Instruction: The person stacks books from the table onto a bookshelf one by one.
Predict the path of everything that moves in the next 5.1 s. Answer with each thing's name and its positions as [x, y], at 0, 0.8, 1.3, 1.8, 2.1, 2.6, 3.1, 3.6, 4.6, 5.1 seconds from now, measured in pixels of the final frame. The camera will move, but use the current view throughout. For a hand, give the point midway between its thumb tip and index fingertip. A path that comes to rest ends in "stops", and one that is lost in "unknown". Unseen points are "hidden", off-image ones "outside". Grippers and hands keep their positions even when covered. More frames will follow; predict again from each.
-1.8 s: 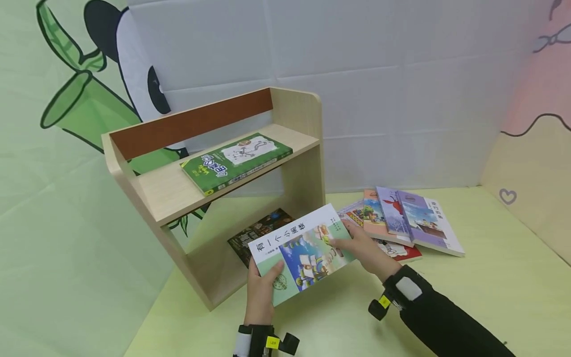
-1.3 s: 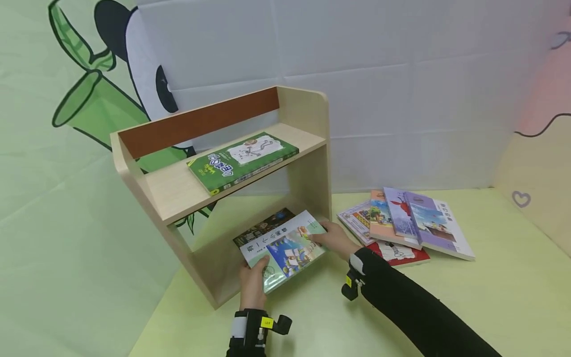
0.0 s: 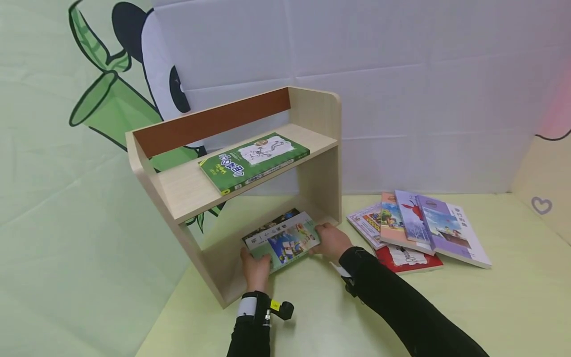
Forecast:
purple and white illustrated book: [453, 231] [453, 231] [453, 231] [453, 231] [453, 231] [453, 231] [453, 231] [453, 231] [454, 225] [445, 220]
left hand: [247, 251] [258, 257] [256, 255] [257, 256] [258, 256] [259, 257] [259, 257] [263, 249] [303, 260] [319, 264]
right hand: [303, 241] [308, 241] [306, 233] [311, 234] [311, 233] [312, 234] [322, 230] [403, 217] [429, 237] [438, 228]

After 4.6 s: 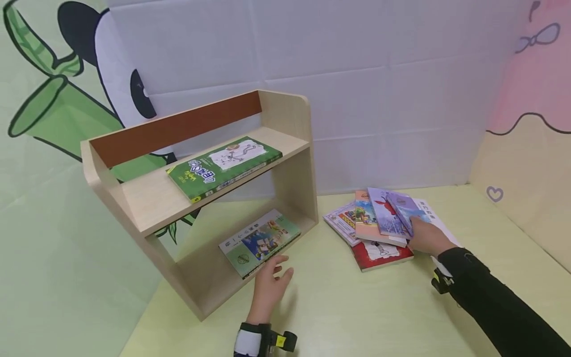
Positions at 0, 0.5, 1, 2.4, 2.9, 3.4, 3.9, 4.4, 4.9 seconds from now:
purple and white illustrated book: [421, 217] [413, 213] hidden [333, 233] [336, 226] [330, 228] [354, 247] [347, 264] [344, 264]
left hand: [282, 263] [298, 266] [324, 263] [323, 231] [315, 232] [308, 234] [290, 222] [313, 249] [311, 252]
right hand: [400, 230] [408, 221] unknown

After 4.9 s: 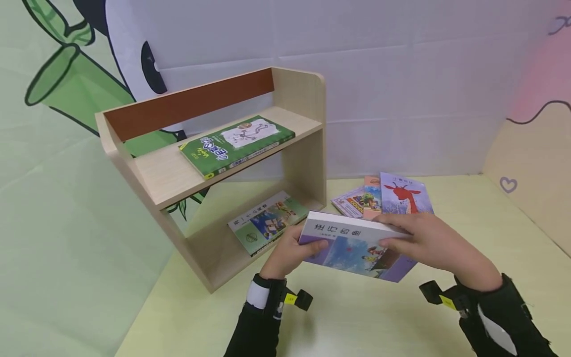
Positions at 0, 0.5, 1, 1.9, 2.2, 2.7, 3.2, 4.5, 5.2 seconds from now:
purple and white illustrated book: [359, 247] [342, 223] [318, 219] [291, 223] [274, 221] [267, 224] [267, 223] [267, 217] [268, 217]
left hand: [321, 235] [302, 225] [280, 226] [250, 233] [235, 234] [231, 237] [233, 235] [242, 236] [244, 239]
right hand: [368, 233] [381, 197] [356, 201] [319, 206] [297, 210] [287, 218] [287, 216] [287, 215] [290, 219]

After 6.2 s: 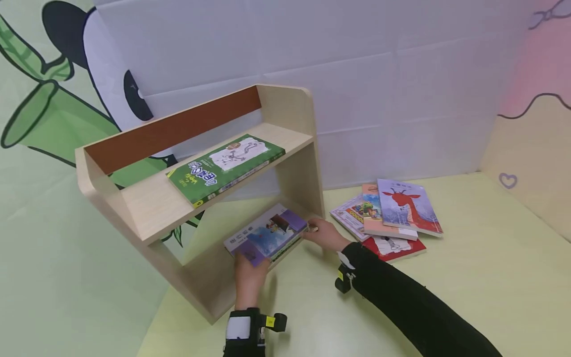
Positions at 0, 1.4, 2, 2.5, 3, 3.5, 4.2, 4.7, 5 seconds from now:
lavender book with red deer: [409, 206] [409, 206] [409, 206] [409, 204] [410, 203] [420, 207] [385, 256] [380, 289] [378, 291]
left hand: [248, 251] [325, 258] [328, 260] [326, 261] [323, 265] [325, 265] [306, 250] [328, 259] [328, 261]
right hand: [296, 229] [437, 230] [414, 231] [415, 226] [416, 220] [430, 215] [411, 237] [403, 260] [401, 259]

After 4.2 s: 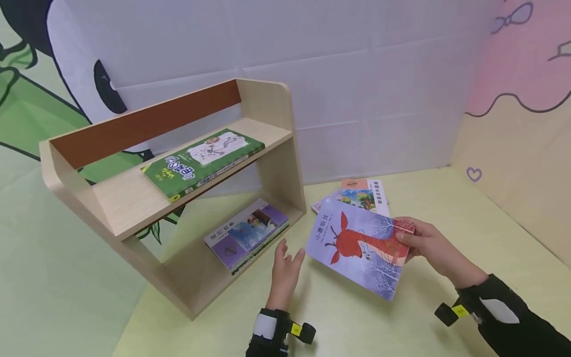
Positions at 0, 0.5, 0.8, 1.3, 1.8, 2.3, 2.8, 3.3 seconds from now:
lavender book with red deer: [360, 247] [354, 277] [353, 280] [345, 268] [325, 250] [292, 227] [235, 183] [216, 164]
left hand: [286, 244] [307, 252] [307, 253] [297, 249] [279, 243] [242, 230] [182, 190] [163, 168]
right hand: [383, 228] [375, 249] [374, 249] [369, 236] [348, 241] [323, 218] [278, 168] [260, 143]

